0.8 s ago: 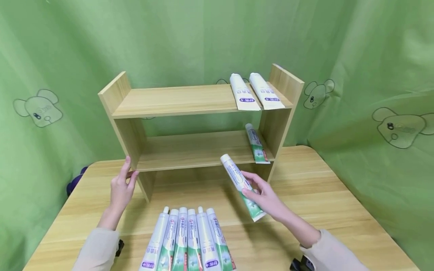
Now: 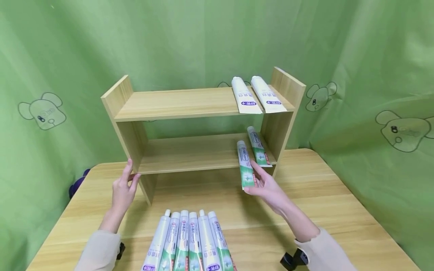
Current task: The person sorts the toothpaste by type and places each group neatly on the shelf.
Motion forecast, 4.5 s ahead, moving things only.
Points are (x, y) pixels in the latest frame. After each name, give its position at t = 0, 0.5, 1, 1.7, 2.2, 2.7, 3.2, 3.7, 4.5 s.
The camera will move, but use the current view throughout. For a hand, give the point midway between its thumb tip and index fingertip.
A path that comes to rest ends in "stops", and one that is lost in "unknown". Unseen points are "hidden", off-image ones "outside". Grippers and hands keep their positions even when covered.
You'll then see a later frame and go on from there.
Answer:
green and white toothpaste tube: (245, 166) (242, 161) (243, 158) (245, 151) stops
right hand: (258, 173) (257, 172) (255, 170) (258, 165) (257, 161) (257, 164) (253, 176) (246, 189) (236, 211)

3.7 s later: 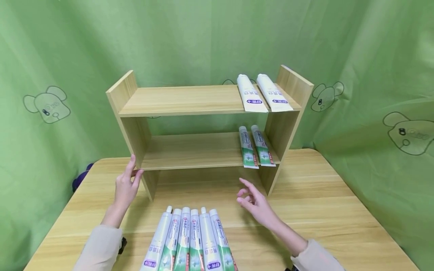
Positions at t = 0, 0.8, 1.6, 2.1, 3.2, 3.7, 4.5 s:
green and white toothpaste tube: (222, 240) (222, 240) (222, 241) (228, 240) (229, 239) (229, 228) (233, 196)
right hand: (249, 188) (238, 210) (229, 221) (230, 221) (235, 227) (236, 216) (243, 189)

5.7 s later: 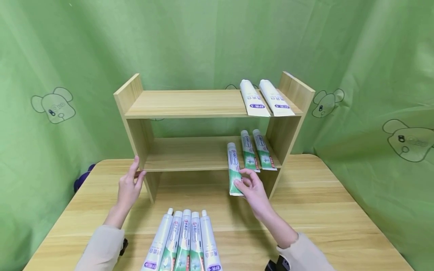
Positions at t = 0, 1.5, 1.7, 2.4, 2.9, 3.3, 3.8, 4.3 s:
green and white toothpaste tube: (235, 169) (235, 155) stops
right hand: (247, 176) (245, 172) (245, 172) (246, 170) (236, 192) (228, 208) (223, 222) (221, 225)

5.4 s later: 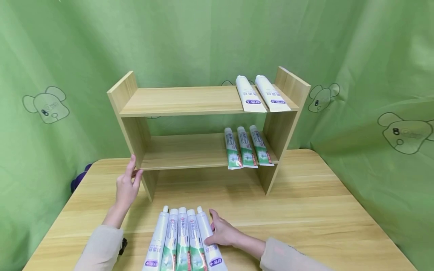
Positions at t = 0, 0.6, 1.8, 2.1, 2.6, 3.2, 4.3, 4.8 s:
white toothpaste tube with purple logo: (210, 239) (210, 239) (211, 239) (215, 235) (216, 220) (216, 192) (228, 121) (227, 116)
right hand: (219, 224) (217, 230) (218, 233) (221, 226) (222, 211) (228, 185) (243, 124) (244, 124)

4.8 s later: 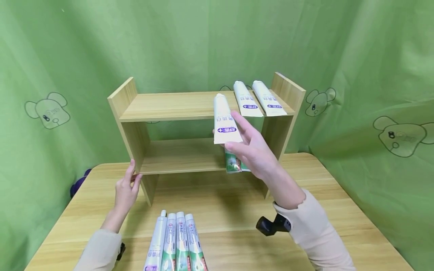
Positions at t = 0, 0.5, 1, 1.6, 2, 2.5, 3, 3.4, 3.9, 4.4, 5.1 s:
white toothpaste tube with purple logo: (224, 120) (226, 111) (224, 107) (226, 100) stops
green and white toothpaste tube: (195, 245) (195, 245) (195, 245) (195, 245) (195, 245) (195, 245) (195, 245) (195, 245) (195, 245) (196, 242) (202, 217)
right hand: (241, 127) (239, 121) (235, 122) (237, 115) (221, 152) (206, 198) (206, 217) (205, 222) (204, 222) (203, 222) (211, 201)

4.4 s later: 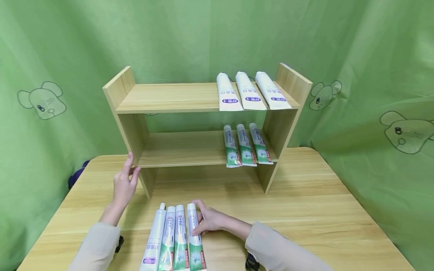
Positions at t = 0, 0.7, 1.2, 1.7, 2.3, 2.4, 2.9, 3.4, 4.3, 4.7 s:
green and white toothpaste tube: (195, 237) (201, 212) (203, 203) (203, 202) (203, 197) (202, 196) (204, 181) (210, 168) (213, 157) (214, 151)
right hand: (202, 216) (210, 196) (213, 195) (213, 193) (210, 189) (211, 187) (217, 173) (223, 166) stops

